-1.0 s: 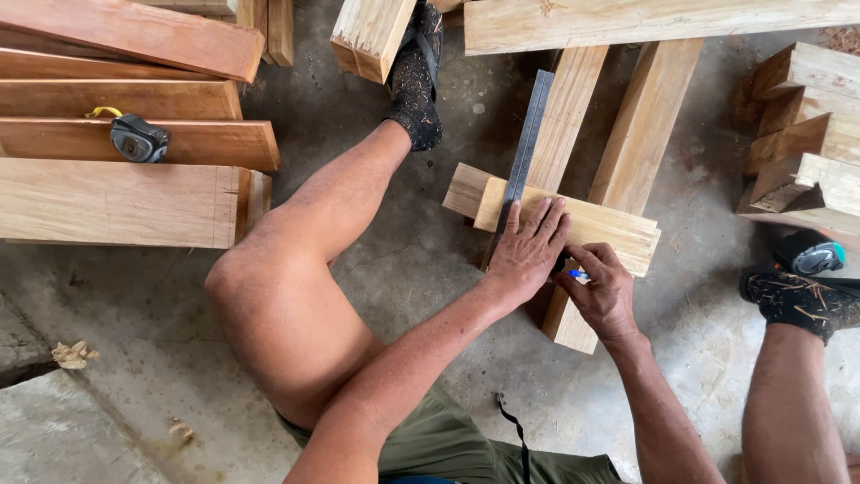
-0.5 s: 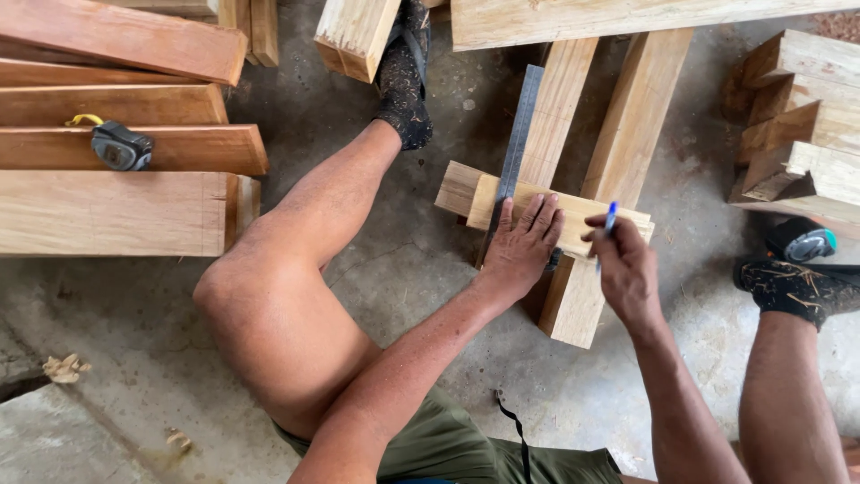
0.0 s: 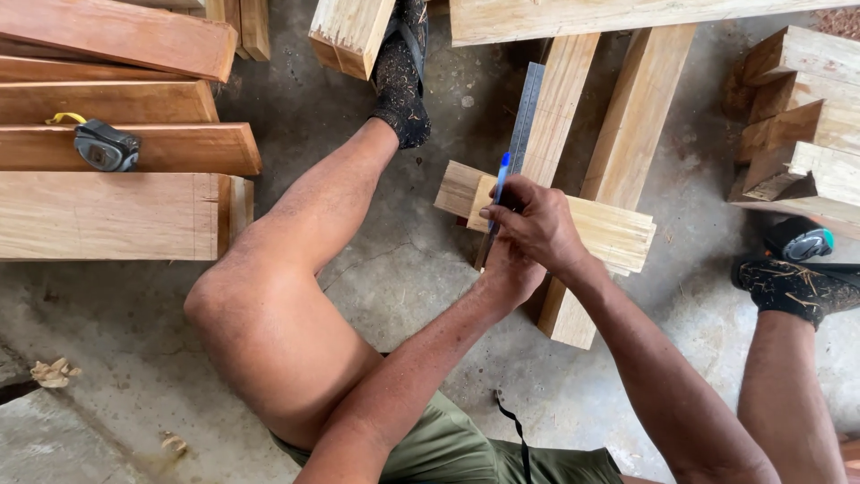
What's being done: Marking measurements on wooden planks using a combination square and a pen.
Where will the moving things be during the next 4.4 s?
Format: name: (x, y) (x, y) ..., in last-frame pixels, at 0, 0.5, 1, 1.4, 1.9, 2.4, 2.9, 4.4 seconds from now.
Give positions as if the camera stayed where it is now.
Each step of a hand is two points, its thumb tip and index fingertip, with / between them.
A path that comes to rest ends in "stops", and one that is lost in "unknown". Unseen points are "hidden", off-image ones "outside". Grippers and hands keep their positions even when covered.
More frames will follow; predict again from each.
blue ballpoint pen: (499, 188) (498, 183) (499, 186) (496, 191) (540, 151) (511, 153) (654, 205) outside
combination square: (516, 161) (516, 158) (516, 160) (517, 161) (514, 165) (512, 166) (517, 178) outside
short pale wooden plank: (567, 223) (569, 224) (569, 225) (572, 224) (567, 225) (567, 225) (570, 227) (598, 218)
left hand: (544, 243)/(548, 220) (547, 250)/(553, 221) (547, 249)/(552, 224) (548, 248)/(553, 220) (551, 254)/(561, 225) (549, 252)/(563, 226) (546, 253)/(567, 220) (555, 239)/(590, 184)
right hand: (488, 208)/(495, 195) (485, 204)/(495, 186) (486, 206)/(497, 199) (486, 211)/(496, 198) (512, 175)/(517, 172) (496, 171)/(508, 166) (617, 213)/(620, 210) outside

